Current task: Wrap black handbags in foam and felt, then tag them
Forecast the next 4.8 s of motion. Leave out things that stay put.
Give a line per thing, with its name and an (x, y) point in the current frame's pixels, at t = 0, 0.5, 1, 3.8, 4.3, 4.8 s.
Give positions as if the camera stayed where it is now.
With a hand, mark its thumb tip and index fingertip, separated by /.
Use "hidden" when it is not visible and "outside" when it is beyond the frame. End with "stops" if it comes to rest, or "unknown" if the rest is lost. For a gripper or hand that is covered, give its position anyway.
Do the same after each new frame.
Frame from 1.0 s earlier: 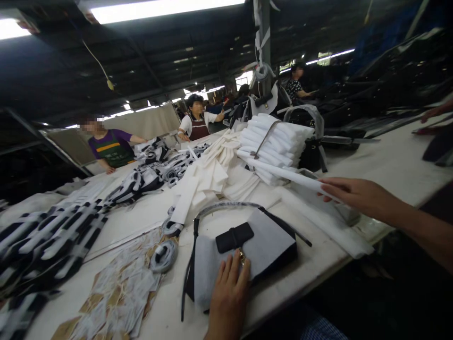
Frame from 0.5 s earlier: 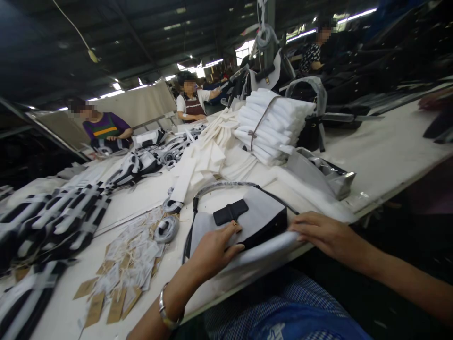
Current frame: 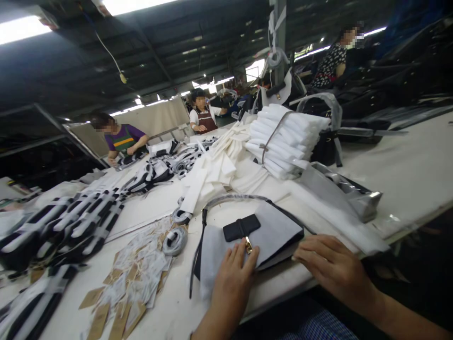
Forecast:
flat white foam pad: hidden hidden (205, 172) hidden (241, 244) (245, 243)
left hand: (248, 270)/(256, 248) (255, 262)/(256, 247) (254, 264)/(257, 247) unknown
right hand: (299, 254)/(293, 253) (228, 178)/(218, 173) (214, 167)/(206, 166) unknown

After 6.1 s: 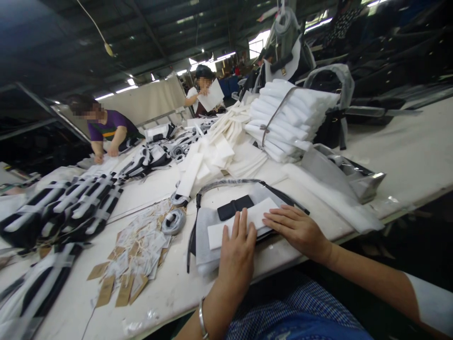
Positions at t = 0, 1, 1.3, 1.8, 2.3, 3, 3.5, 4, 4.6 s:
black handbag with felt cover: (239, 222) (236, 226) (234, 227) (233, 226) (229, 225) (227, 222) (224, 219) (224, 219) (235, 222)
long white foam roll: (210, 271) (210, 271) (210, 271) (210, 271) (206, 266) (202, 266) (244, 221) (239, 222) (210, 264)
flat white foam pad: (243, 222) (236, 225) (235, 226) (233, 225) (231, 223) (225, 221) (221, 217) (219, 216) (238, 223)
thin white felt strip: hidden hidden hidden hidden (331, 192) (311, 224) (309, 272) (296, 265) (277, 255)
left hand: (248, 239)/(254, 226) (249, 238)/(254, 221) (244, 241)/(253, 224) (250, 241)/(252, 222) (242, 235)/(249, 220) (237, 233)/(240, 216) (233, 230)/(232, 213) (232, 227)/(230, 209) (246, 238)/(256, 224)
right hand: (278, 226)/(263, 221) (288, 228)/(284, 225) (276, 220)/(267, 218) (276, 218)/(270, 222) (333, 195)/(332, 195) (310, 241)/(312, 246) (273, 237)/(269, 218) unknown

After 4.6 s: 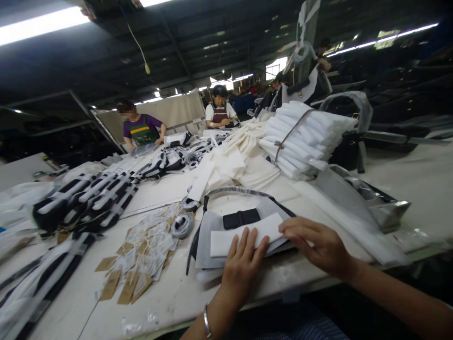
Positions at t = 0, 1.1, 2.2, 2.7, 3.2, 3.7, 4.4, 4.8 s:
flat white foam pad: (248, 235) (248, 245) (245, 237) stops
thin white felt strip: (289, 274) (270, 207) (283, 248) (284, 252) (282, 247) (290, 262) (283, 250) (282, 256)
left hand: (255, 253)/(267, 239) (260, 262)/(268, 247) (268, 260)/(275, 241) (268, 257)/(274, 241) (267, 258)/(274, 241) (259, 258)/(273, 240) (258, 259)/(272, 240) (279, 266)/(277, 242)
right hand: (287, 237)/(279, 238) (256, 185)/(256, 189) (290, 261)/(284, 259) (251, 219)/(247, 215) (277, 227)/(269, 224) (310, 288)/(291, 283) (299, 255)/(287, 251) (301, 266)/(287, 262)

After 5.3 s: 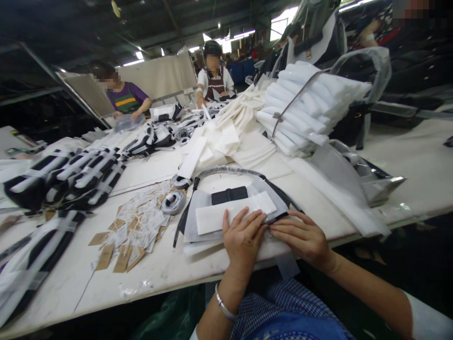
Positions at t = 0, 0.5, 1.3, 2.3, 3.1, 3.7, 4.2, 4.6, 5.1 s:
thin white felt strip: (269, 227) (269, 214) (286, 261) (266, 209) (264, 204) stops
right hand: (285, 239)/(273, 236) (278, 219)/(266, 211) (296, 261)/(277, 258) (271, 204)/(258, 207) (254, 203)/(253, 193) (387, 163)/(383, 160) (363, 160)/(367, 170) unknown

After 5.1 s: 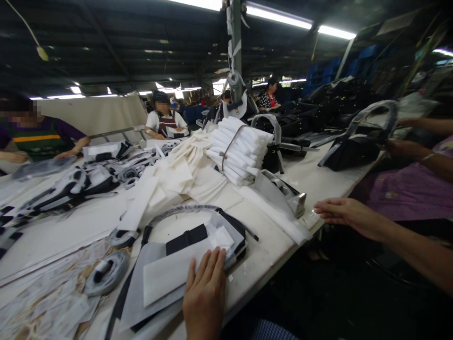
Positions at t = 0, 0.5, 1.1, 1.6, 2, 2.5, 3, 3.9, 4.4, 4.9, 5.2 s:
long white foam roll: (163, 322) (163, 322) (163, 322) (163, 322) (163, 322) (163, 322) (163, 322) (163, 322) (190, 289) (194, 283) (196, 274)
flat white foam pad: (189, 265) (188, 266) (191, 263) (193, 263) (193, 261) (195, 260) (194, 261) (194, 260) (190, 260) (194, 257) (190, 254)
piece of clear tape: (314, 211) (311, 213) (212, 248) (209, 246) (209, 247) (209, 242) (212, 244) (212, 244) hidden hidden hidden
left hand: (216, 270)/(224, 249) (217, 271)/(225, 250) (219, 269)/(224, 251) (220, 269)/(223, 253) (221, 268)/(224, 253) (222, 268)/(224, 253) (221, 268)/(225, 253) (219, 270)/(224, 253) (168, 304)/(179, 274) (162, 304)/(175, 276) (160, 305)/(170, 276)
right hand: (317, 205)/(315, 210) (321, 219)/(311, 220) (224, 244)/(229, 242) (221, 243)/(219, 240) (219, 245)/(215, 235) (211, 237)/(210, 225) (204, 232)/(198, 222) (205, 223)/(200, 221) (226, 266)/(210, 252) (206, 308)/(203, 300) (201, 321)/(202, 304)

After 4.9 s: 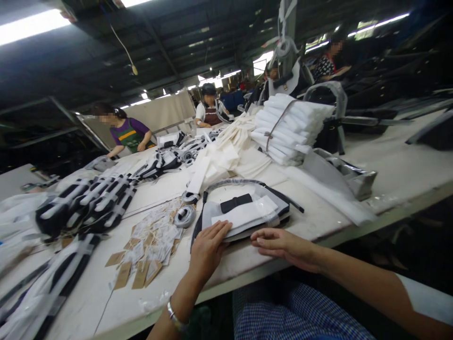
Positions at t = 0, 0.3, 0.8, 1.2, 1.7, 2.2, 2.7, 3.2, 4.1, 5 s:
black handbag with felt cover: (241, 216) (240, 214) (235, 205) (237, 208) (238, 206) (236, 207) (231, 199) (234, 197) (248, 217) (253, 214)
long white foam roll: (244, 233) (246, 227) (247, 210) (250, 213) (251, 211) (248, 212) (241, 206) (241, 203) hidden hidden
flat white foam pad: (244, 214) (242, 211) (234, 203) (238, 205) (238, 203) (236, 203) (228, 198) (229, 195) (254, 217) (256, 211)
thin white felt strip: (265, 206) (265, 203) (257, 186) (261, 189) (261, 189) (257, 187) (246, 181) (248, 179) hidden (272, 202)
thin white felt strip: hidden hidden hidden hidden (320, 190) (311, 261) (288, 261) (255, 250) (228, 210) (238, 230)
left hand: (222, 239)/(231, 223) (222, 238)/(228, 222) (231, 238)/(228, 219) (223, 236)/(230, 220) (223, 235)/(231, 220) (222, 235)/(227, 220) (217, 233)/(217, 217) (220, 229)/(221, 213) (245, 245)/(254, 234) (243, 245)/(246, 236)
right hand: (258, 243)/(254, 241) (255, 249)/(255, 242) (254, 232)/(254, 228) (303, 197)/(298, 189) (320, 188)/(325, 194) (293, 224)/(290, 219) (270, 263)/(252, 239) (237, 217)/(228, 214) (220, 198)/(224, 200) (246, 233)/(234, 235)

